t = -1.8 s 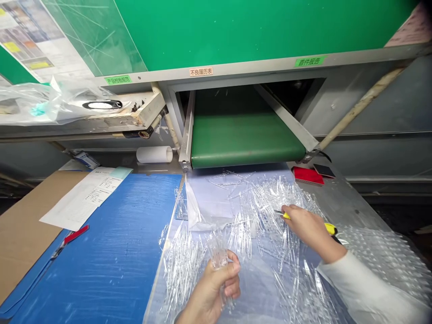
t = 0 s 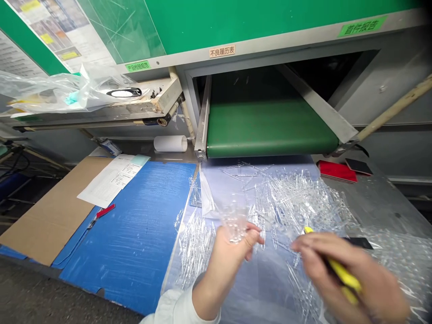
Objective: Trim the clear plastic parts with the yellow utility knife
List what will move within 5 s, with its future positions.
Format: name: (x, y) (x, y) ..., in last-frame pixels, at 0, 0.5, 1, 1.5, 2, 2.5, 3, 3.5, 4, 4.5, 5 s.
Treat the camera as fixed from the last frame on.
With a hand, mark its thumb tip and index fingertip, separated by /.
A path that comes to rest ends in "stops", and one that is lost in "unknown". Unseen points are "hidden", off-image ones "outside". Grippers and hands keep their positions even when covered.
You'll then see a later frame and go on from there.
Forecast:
yellow utility knife: hidden (301, 270) (291, 257) (292, 254) (306, 241) (281, 210) (270, 169) (280, 227) (277, 223) (279, 246) (279, 247)
bunch of clear plastic parts: (236, 223) (233, 223) (238, 236) (239, 239) (240, 243) (240, 246) (222, 230) (239, 236) (232, 233) (228, 234) (227, 235)
clear plastic part: (262, 227) (252, 239) (259, 239) (260, 237) hidden hidden hidden hidden hidden hidden hidden
clear plastic part: hidden hidden hidden hidden hidden hidden (249, 179) (265, 260) (255, 229) (251, 232) (251, 232)
left hand: (256, 224)/(255, 230) (259, 225)/(255, 233) (264, 240)/(260, 249) (265, 244)/(260, 255) (267, 252)/(262, 265) (258, 258)/(258, 260) (237, 245)/(233, 239) (263, 245)/(268, 249) (259, 241)/(257, 245) (253, 237)/(251, 244) (253, 237)/(251, 248)

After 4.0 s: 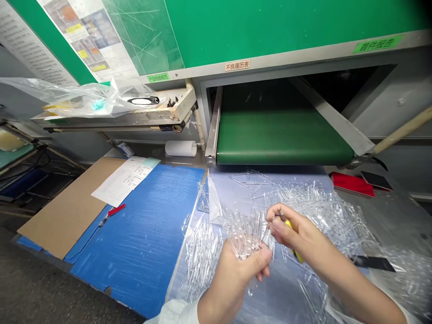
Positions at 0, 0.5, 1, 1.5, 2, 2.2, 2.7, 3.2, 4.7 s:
yellow utility knife: (291, 233) (292, 256) (292, 258) (293, 257) (289, 253) (291, 238) (294, 213) (292, 220) (301, 261)
bunch of clear plastic parts: (244, 239) (240, 241) (239, 242) (239, 242) (237, 242) (250, 264) (240, 249) (226, 241) (217, 219)
left hand: (273, 250)/(269, 254) (266, 245)/(263, 252) (265, 245)/(263, 256) (265, 245)/(263, 257) (263, 244)/(261, 255) (272, 259)/(265, 270) (261, 255)/(258, 256) (245, 245)/(240, 238) (241, 221)/(238, 223)
right hand: (268, 220)/(272, 228) (272, 252)/(275, 269) (271, 250)/(275, 268) (270, 249)/(274, 266) (272, 247)/(269, 252) (306, 220)/(303, 228) (274, 211)/(278, 225) (267, 217)/(269, 217) (273, 261)/(292, 282)

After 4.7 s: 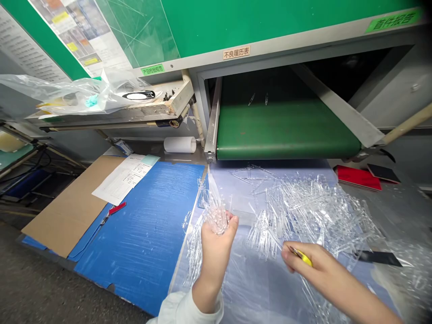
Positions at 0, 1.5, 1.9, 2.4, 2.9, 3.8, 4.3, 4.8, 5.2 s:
yellow utility knife: (304, 258) (295, 263) (292, 258) (319, 272) (341, 284) (346, 185) (313, 253) (323, 239) (318, 251)
bunch of clear plastic parts: (217, 217) (242, 244) (241, 243) (241, 249) (242, 237) (237, 232) (260, 233) (253, 230) (245, 225)
clear plastic part: (277, 245) (265, 242) (263, 242) hidden hidden hidden hidden hidden hidden
clear plastic part: hidden hidden hidden hidden hidden (323, 182) (286, 256) (295, 233) (273, 252)
left hand: (242, 218)/(238, 221) (271, 251)/(265, 256) (268, 250)/(261, 256) (272, 264)/(262, 271) (265, 244)/(259, 242) (265, 240)/(258, 247) (293, 253)/(292, 259) (274, 242)/(271, 245) (274, 232)/(273, 235)
right hand: (275, 259)/(295, 279) (275, 254)/(275, 271) (275, 252)/(272, 257) (317, 217)/(313, 227) (320, 273)/(328, 285) (317, 185)/(321, 192) (283, 224)/(290, 241) (302, 217)/(298, 222) (284, 284)/(267, 276)

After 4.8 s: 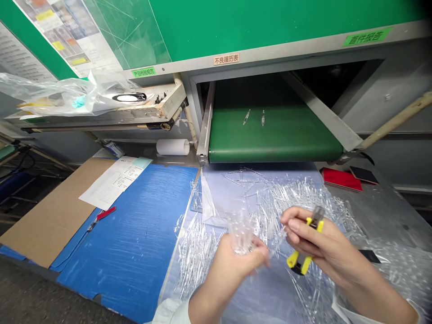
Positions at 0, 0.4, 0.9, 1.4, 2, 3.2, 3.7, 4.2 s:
yellow utility knife: (306, 241) (301, 254) (285, 254) (284, 250) (282, 252) hidden (291, 224) (309, 284)
bunch of clear plastic parts: (242, 234) (234, 229) (229, 236) (227, 235) (229, 238) (221, 225) (225, 230) (227, 232)
clear plastic part: (281, 236) (260, 256) (257, 241) (254, 239) (253, 240) hidden hidden hidden
clear plastic part: (263, 118) (263, 118) (263, 118) (263, 118) (263, 118) hidden (256, 219) hidden
left hand: (261, 246)/(259, 249) (261, 236)/(260, 239) (254, 244)/(252, 242) (254, 245)/(250, 242) (257, 250)/(251, 249) (234, 240)/(236, 230) (250, 233)/(248, 235) (252, 238)/(251, 244)
right hand: (287, 221)/(284, 225) (270, 288)/(254, 280) (267, 248)/(264, 251) (266, 246)/(263, 250) (272, 240)/(268, 242) unknown

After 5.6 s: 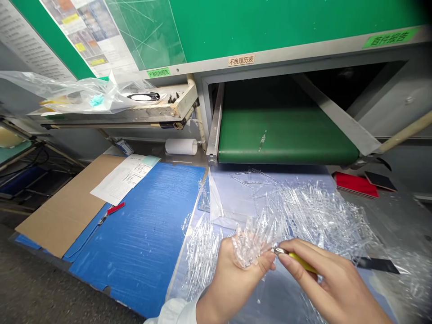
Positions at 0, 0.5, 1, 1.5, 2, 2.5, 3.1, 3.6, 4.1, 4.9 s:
yellow utility knife: (301, 262) (319, 238) (285, 200) (266, 179) (288, 268) (297, 271) (310, 243) (296, 263) (292, 265) hidden
bunch of clear plastic parts: (247, 247) (252, 252) (233, 240) (222, 232) (232, 223) (220, 225) (250, 253) (238, 240) (240, 245) (255, 261)
clear plastic part: (263, 140) (263, 140) (263, 140) (262, 150) (263, 233) (262, 219) (287, 255) (272, 248) (267, 251) hidden
left hand: (274, 252)/(272, 266) (284, 270)/(279, 278) (257, 248)/(246, 257) (245, 234)/(240, 243) (256, 225)/(253, 227) (240, 223)/(240, 230) (280, 281)/(271, 277) (265, 250)/(259, 247) (267, 254)/(259, 252) (278, 273)/(265, 272)
right hand: (280, 257)/(278, 260) (299, 234)/(301, 240) unknown

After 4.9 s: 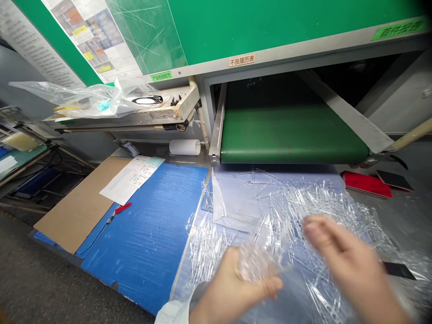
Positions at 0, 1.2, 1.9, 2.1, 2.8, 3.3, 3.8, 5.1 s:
yellow utility knife: hidden (266, 188) (290, 220) (289, 221) (289, 261) (288, 260) (288, 260) (293, 195)
bunch of clear plastic parts: (255, 261) (227, 239) (247, 242) (246, 244) (236, 239) stops
clear plastic part: hidden (241, 178) (270, 276) (268, 274) (253, 233) (252, 231) (252, 231) hidden
left hand: (279, 274)/(266, 272) (241, 235)/(237, 233) (279, 271)/(273, 267) (278, 267)/(273, 264) (260, 247)/(255, 248) (262, 250)/(260, 256) (262, 249)/(259, 254) (262, 252)/(254, 250)
right hand: (305, 230)/(300, 239) (246, 190)/(246, 185) (264, 230)/(279, 239) (261, 228)/(275, 239) (270, 254)/(268, 269) (269, 252)/(268, 265) (270, 251)/(271, 267) (279, 196)/(284, 201)

